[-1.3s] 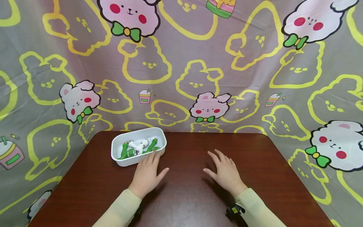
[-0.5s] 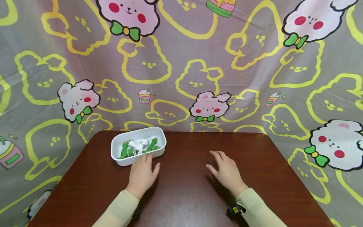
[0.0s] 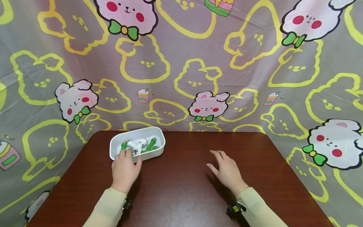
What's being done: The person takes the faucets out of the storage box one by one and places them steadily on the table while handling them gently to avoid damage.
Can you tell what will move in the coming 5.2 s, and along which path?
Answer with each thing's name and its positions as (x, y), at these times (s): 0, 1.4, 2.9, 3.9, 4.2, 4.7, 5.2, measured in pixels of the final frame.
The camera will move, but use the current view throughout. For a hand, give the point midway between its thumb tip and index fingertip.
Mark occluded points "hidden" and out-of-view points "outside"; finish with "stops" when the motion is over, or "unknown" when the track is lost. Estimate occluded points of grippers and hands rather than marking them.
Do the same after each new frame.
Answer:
white plastic storage box: (137, 145) (137, 146) (139, 146) (144, 146) (146, 146) (150, 146) (155, 147)
left hand: (135, 155) (109, 149) (110, 152) (115, 152) (118, 152) (123, 151) (127, 151)
right hand: (209, 158) (211, 156) (210, 145) (203, 145) (199, 144) (196, 145) (196, 144)

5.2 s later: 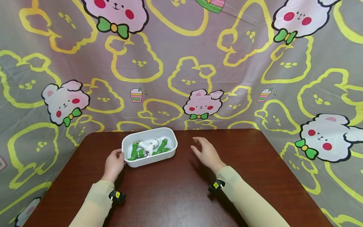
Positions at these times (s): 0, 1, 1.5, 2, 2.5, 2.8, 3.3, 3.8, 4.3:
white plastic storage box: (150, 147) (158, 147) (159, 148) (160, 148) (161, 148) (162, 148) (164, 148) (167, 148) (170, 148)
left hand: (121, 152) (129, 151) (131, 151) (132, 151) (133, 151) (134, 151) (137, 150) (139, 151) (142, 151)
right hand: (192, 143) (186, 144) (184, 144) (184, 145) (185, 146) (187, 146) (189, 146) (192, 147) (194, 148)

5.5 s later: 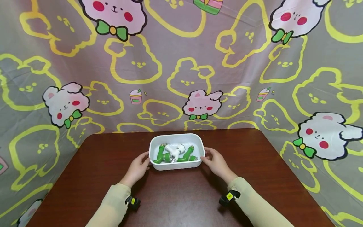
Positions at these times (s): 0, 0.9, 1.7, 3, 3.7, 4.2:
white plastic storage box: (177, 152) (179, 155) (181, 158) (183, 160) stops
left hand: (149, 155) (151, 159) (152, 162) (154, 165) stops
right hand: (202, 154) (205, 157) (207, 161) (210, 165) stops

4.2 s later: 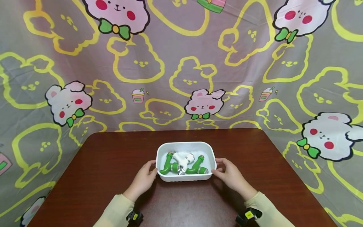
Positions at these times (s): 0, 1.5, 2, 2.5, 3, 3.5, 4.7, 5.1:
left hand: (157, 166) (165, 163) stops
right hand: (213, 166) (210, 152) (200, 154) (191, 156) (181, 156) (175, 161) (174, 169) (175, 169)

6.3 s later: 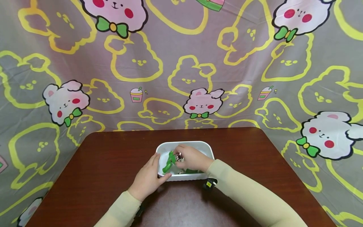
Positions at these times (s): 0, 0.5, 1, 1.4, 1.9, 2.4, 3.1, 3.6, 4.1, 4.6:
green plastic faucet: (171, 161) (174, 156) (180, 153) (188, 151) (199, 147) (211, 140) (220, 142) (219, 145) stops
right hand: (174, 160) (178, 157) (184, 154) (193, 153) (205, 150) (216, 144) (224, 145) (223, 148) stops

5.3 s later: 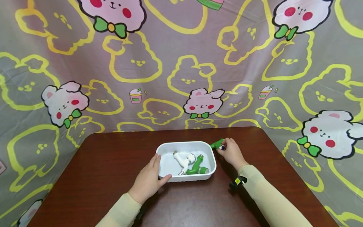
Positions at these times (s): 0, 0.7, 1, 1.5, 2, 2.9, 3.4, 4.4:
right hand: (220, 148) (221, 152) (221, 151) (221, 150) (223, 143) (213, 142) (205, 144) (200, 143)

